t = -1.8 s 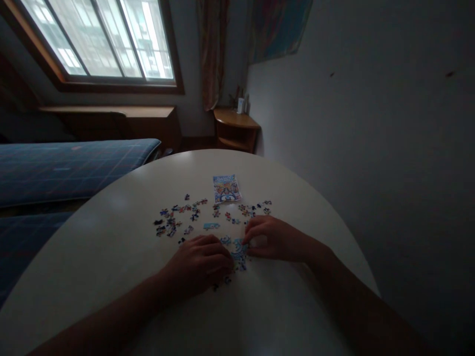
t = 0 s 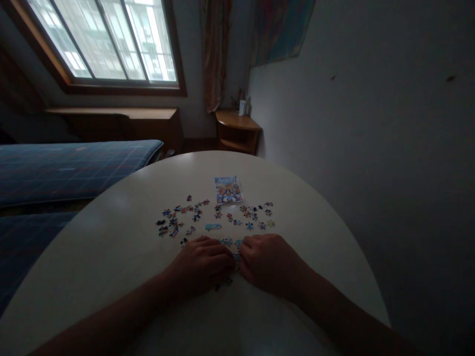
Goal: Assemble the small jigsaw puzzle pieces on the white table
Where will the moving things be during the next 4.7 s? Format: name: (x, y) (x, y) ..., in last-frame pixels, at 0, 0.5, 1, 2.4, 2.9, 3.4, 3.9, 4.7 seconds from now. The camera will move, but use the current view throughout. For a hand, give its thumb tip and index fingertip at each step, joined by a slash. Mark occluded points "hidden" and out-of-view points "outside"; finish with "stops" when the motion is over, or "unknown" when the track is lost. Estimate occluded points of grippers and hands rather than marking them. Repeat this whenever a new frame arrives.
small multicolored puzzle piece: hidden (265, 237) (265, 244) (248, 262) (246, 260) (243, 259) (241, 261) hidden
left hand: (233, 267)/(232, 268) (235, 268)/(236, 268) (240, 270)/(240, 269) (238, 285)/(244, 274) (237, 280)/(244, 272) (232, 276)/(238, 275) stops
right hand: (241, 261)/(245, 262) (269, 240)/(268, 244) (270, 247)/(264, 252) (252, 270)/(249, 248) (248, 266)/(241, 246) (247, 269)/(242, 251) (245, 268)/(244, 260) (244, 272)/(242, 266)

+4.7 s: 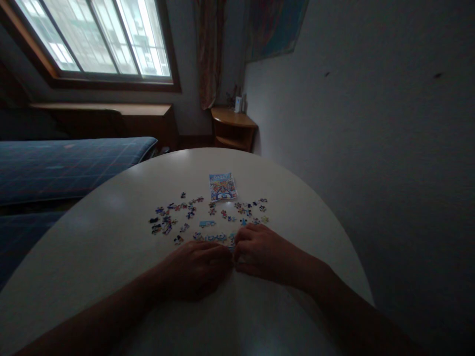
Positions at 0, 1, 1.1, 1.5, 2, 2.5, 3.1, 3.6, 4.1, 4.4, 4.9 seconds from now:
right hand: (238, 267)/(236, 262) (243, 257)/(236, 252) (243, 256)/(236, 252) (242, 261)/(236, 250) (242, 262)/(241, 253) (242, 261)/(242, 255) (244, 257)/(237, 252) (246, 259)/(237, 256) (246, 259)/(238, 257) (247, 259)/(239, 255) (264, 234)/(261, 225)

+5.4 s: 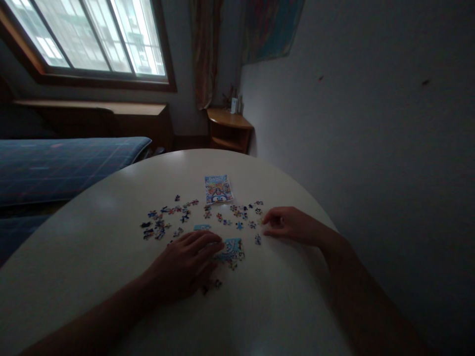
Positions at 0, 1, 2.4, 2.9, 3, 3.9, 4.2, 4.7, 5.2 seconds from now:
left hand: (214, 261)/(226, 248) (176, 219)/(180, 211) (167, 209)/(173, 197) (170, 215)/(180, 195) (169, 210)/(176, 195) (167, 209)/(177, 193) (154, 201)/(160, 190) (156, 211)/(157, 207) (149, 219)/(155, 210)
right hand: (264, 233)/(265, 227) (250, 220)/(243, 205) stops

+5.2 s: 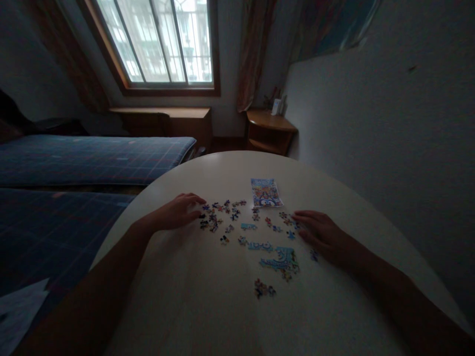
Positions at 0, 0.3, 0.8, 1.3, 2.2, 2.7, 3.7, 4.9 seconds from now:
left hand: (203, 212)/(205, 205) (204, 222)/(206, 205) (201, 213)/(204, 204) (200, 210)/(202, 205) (209, 212)/(209, 212) (209, 208)/(209, 209) (213, 229)/(216, 227) (216, 235)/(218, 232)

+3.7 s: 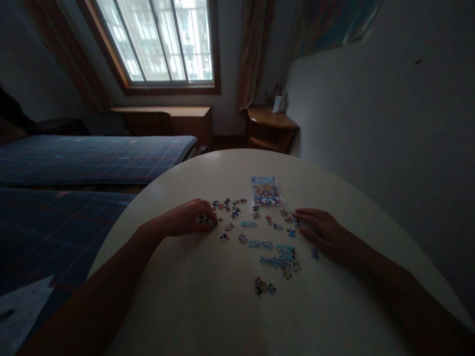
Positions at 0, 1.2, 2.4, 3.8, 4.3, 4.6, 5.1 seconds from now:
dark blue and white puzzle piece: (214, 224) (219, 228) (264, 251) (266, 251) stops
left hand: (213, 228)/(216, 225) (217, 233)/(218, 230) (262, 248)/(261, 251) (261, 247)/(262, 251) (259, 248)/(261, 250) (261, 246)/(264, 248) (262, 248)/(268, 249)
right hand: (302, 230)/(291, 217) (301, 230)/(291, 216) (262, 261)/(260, 244) (269, 261)/(267, 246) (271, 259)/(267, 243) (270, 258)/(270, 245) (270, 256)/(274, 248)

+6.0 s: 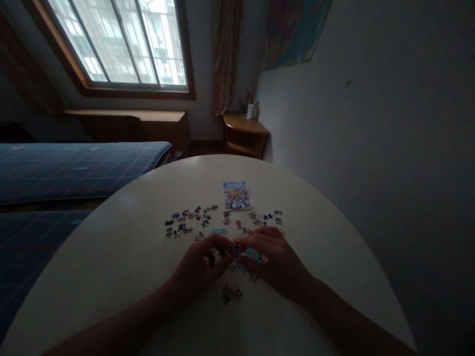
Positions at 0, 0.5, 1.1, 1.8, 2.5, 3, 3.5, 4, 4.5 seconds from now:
left hand: (231, 255)/(232, 254) (230, 257)/(232, 254) (232, 256)/(240, 251) (228, 252)/(231, 243) (230, 256)/(235, 254) (228, 255)/(234, 253) (228, 260)/(235, 253) (227, 260)/(232, 255) (226, 258)/(230, 255)
right hand: (237, 259)/(232, 241) (237, 259)/(234, 244) (230, 261)/(251, 260) (232, 265)/(238, 253) (232, 266)/(243, 251) (234, 264)/(242, 250) (233, 266)/(241, 253) (232, 269)/(239, 252) (234, 262)/(240, 252)

